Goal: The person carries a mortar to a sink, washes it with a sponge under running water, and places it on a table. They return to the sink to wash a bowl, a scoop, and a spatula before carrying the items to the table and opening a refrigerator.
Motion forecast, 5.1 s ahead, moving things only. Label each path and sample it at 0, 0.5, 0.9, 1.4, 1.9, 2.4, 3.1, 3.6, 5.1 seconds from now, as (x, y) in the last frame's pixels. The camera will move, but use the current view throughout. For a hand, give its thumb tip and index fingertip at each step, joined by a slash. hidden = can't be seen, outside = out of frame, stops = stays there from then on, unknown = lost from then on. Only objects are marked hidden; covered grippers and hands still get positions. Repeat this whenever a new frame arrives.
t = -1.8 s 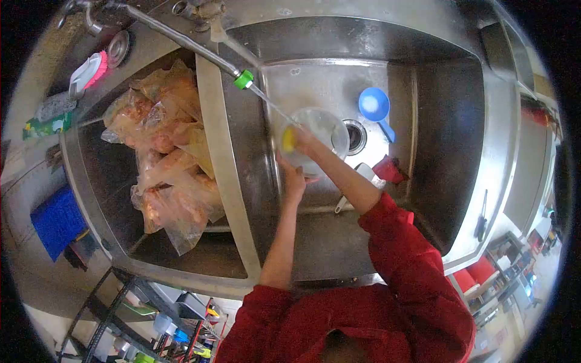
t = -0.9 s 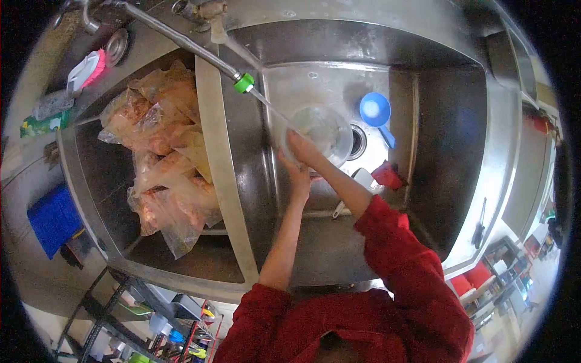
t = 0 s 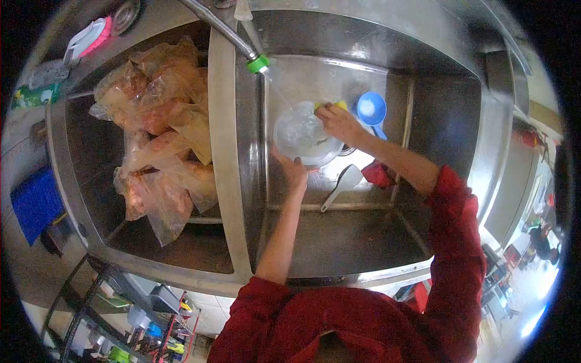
translucent plastic bowl: (308, 134) (309, 136) (312, 133) (309, 150) (309, 135) (315, 139) (311, 139) (311, 134) (296, 169)
yellow sponge: (330, 107) (301, 115) (531, 110) (528, 96) stops
metal faucet spout with green nozzle: (221, 27) (221, 27) (221, 27) (221, 27) (197, 10) (209, 10) (223, 26) (258, 16) (212, 15)
left hand: (301, 158)/(278, 138) (302, 155)/(281, 144) (329, 161)/(324, 147) (282, 135)/(289, 138) (270, 142)/(282, 151) (269, 144)/(281, 139) (336, 172)/(334, 162) (330, 170)/(336, 161) (313, 190)/(312, 179)
right hand: (330, 129)/(328, 123) (299, 110)/(296, 106) (544, 117)/(534, 109) (303, 76)/(287, 80) (244, 56)/(249, 54) (254, 58)/(263, 52) (241, 73)/(256, 64) (265, 51)/(276, 42) (333, 180)/(357, 175)

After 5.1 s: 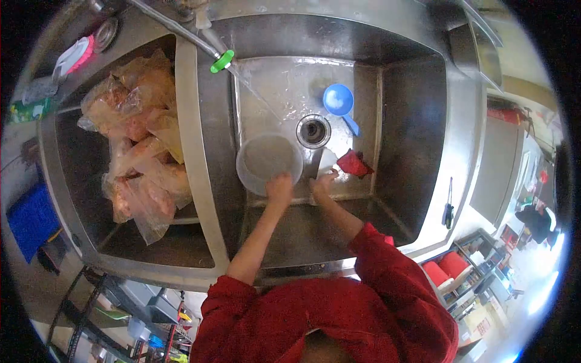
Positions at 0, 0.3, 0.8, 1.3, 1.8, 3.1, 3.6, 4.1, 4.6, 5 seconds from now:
translucent plastic bowl: (269, 163) (270, 185) (270, 193) stops
blue plastic scoop: (340, 103) (334, 101) (307, 108) (244, 115) (244, 114) (271, 110) (285, 109) (256, 123) (301, 181) (307, 183)
white rice spatula: (324, 165) (348, 99) (314, 105) (245, 104) (262, 108) hidden hidden (278, 111) (303, 167) (315, 196)
left hand: (288, 183)/(286, 172) (295, 203)/(285, 185) (296, 139)/(286, 136) (253, 115)/(264, 113) (268, 127)/(263, 119) (259, 136)/(245, 119) (266, 133)/(262, 118) (268, 136)/(273, 134) (281, 200)/(284, 189) (297, 203)/(287, 186)
right hand: (309, 173)/(334, 166) (339, 110)/(347, 102) (311, 114)/(312, 115) (250, 110)/(255, 110) (223, 66)/(220, 43) (223, 69)/(220, 46) (222, 72)/(217, 51) (229, 68)/(224, 49) (228, 73)/(222, 60) (350, 154)/(358, 144)

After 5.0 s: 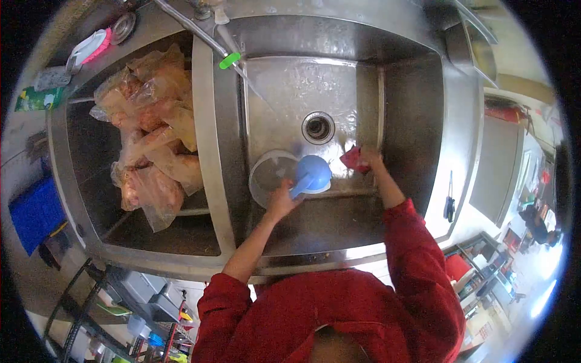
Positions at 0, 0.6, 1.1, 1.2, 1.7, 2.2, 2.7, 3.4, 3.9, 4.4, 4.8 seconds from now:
translucent plastic bowl: (277, 179) (287, 184) (330, 223) (328, 227) (303, 239) (284, 236) (278, 237) (276, 235) (275, 235) (267, 231) (272, 231)
blue plastic scoop: (311, 175) (330, 195) (268, 162) (265, 170) (277, 176) (277, 172) stops
white rice spatula: (320, 188) (306, 174) (291, 159) (286, 163) (299, 168) (300, 168) (298, 167) stops
red scouring cloth: (355, 160) (495, 51) (478, 40) stops
left hand: (302, 194)/(293, 179) (305, 205)/(301, 192) (307, 192)/(310, 185) (304, 193)/(309, 186) (317, 204)/(322, 194) (315, 205)/(321, 195) stops
right hand: (353, 150)/(361, 141) (489, 55)/(499, 61) (248, 63)/(239, 73) (242, 63)/(239, 73) unknown

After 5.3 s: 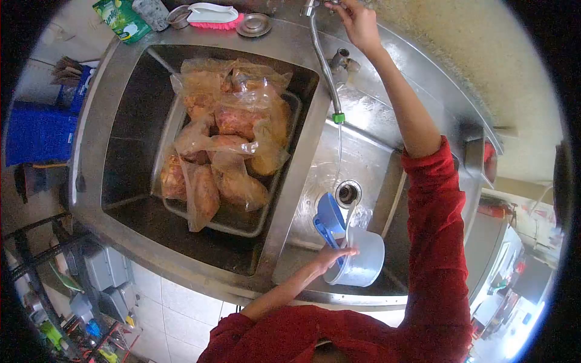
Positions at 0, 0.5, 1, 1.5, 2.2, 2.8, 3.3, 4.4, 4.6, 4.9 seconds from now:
metal faucet spout with green nozzle: (324, 66) (324, 66) (324, 66) (324, 66) (324, 66) (318, 65) (306, 55) stops
right hand: (338, 6)/outside (338, 5)/outside (336, 0)/(337, 3) (336, 1)/(341, 10) (344, 23)/(355, 6) (332, 111)/(339, 107) (327, 28)/(337, 23) (338, 8)/outside (328, 3)/outside outside

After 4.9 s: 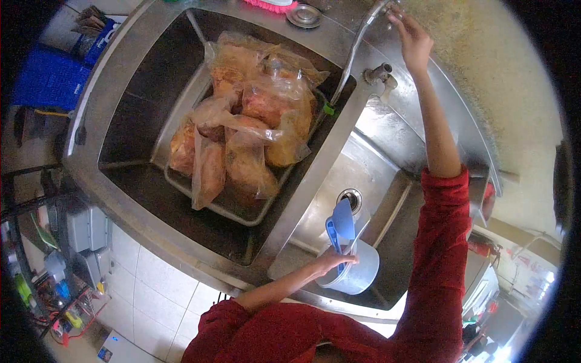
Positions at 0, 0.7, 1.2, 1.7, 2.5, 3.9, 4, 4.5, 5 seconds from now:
translucent plastic bowl: (350, 267) (352, 268) (347, 271) (349, 281) outside (456, 317) (458, 322) (463, 328) (463, 328)
blue plastic scoop: (341, 224) (339, 223) (308, 217) (383, 211) (418, 346) (462, 314) (468, 321) (465, 327) (464, 332)
white rice spatula: (361, 231) (361, 231) (338, 237) (372, 261) (419, 358) hidden hidden (466, 327) (468, 327)
left hand: (357, 259)/(356, 255) (357, 261)/(356, 255) (333, 276)/(343, 266) (354, 271)/(369, 262) outside/(406, 359) (456, 328)/(460, 323) (463, 330)/(469, 326) stops
right hand: (392, 17)/(394, 7) (425, 40)/(432, 32) (396, 273)/(381, 262) (404, 338)/(397, 323) outside (455, 330)/(452, 328) (457, 336)/(456, 334) (466, 336)/(465, 336) (466, 336)/(464, 338)

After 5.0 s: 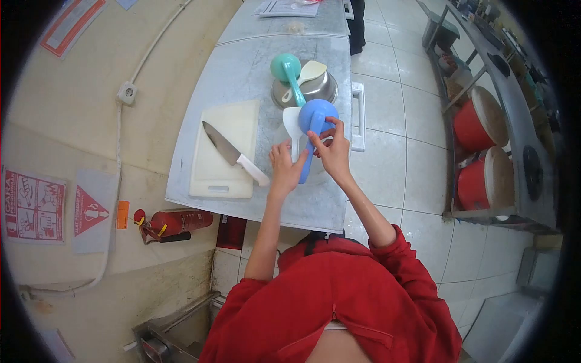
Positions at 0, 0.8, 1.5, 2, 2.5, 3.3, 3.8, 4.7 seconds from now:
left hand: (307, 152)/(288, 139) (393, 220)/(396, 208) (430, 159)/(416, 165) (426, 81)/(423, 84) outside outside outside outside
right hand: (312, 132)/(328, 119) (398, 254)/(405, 250) (445, 177)/(440, 185) (453, 89)/(454, 94) (436, 13)/(436, 13) outside outside outside

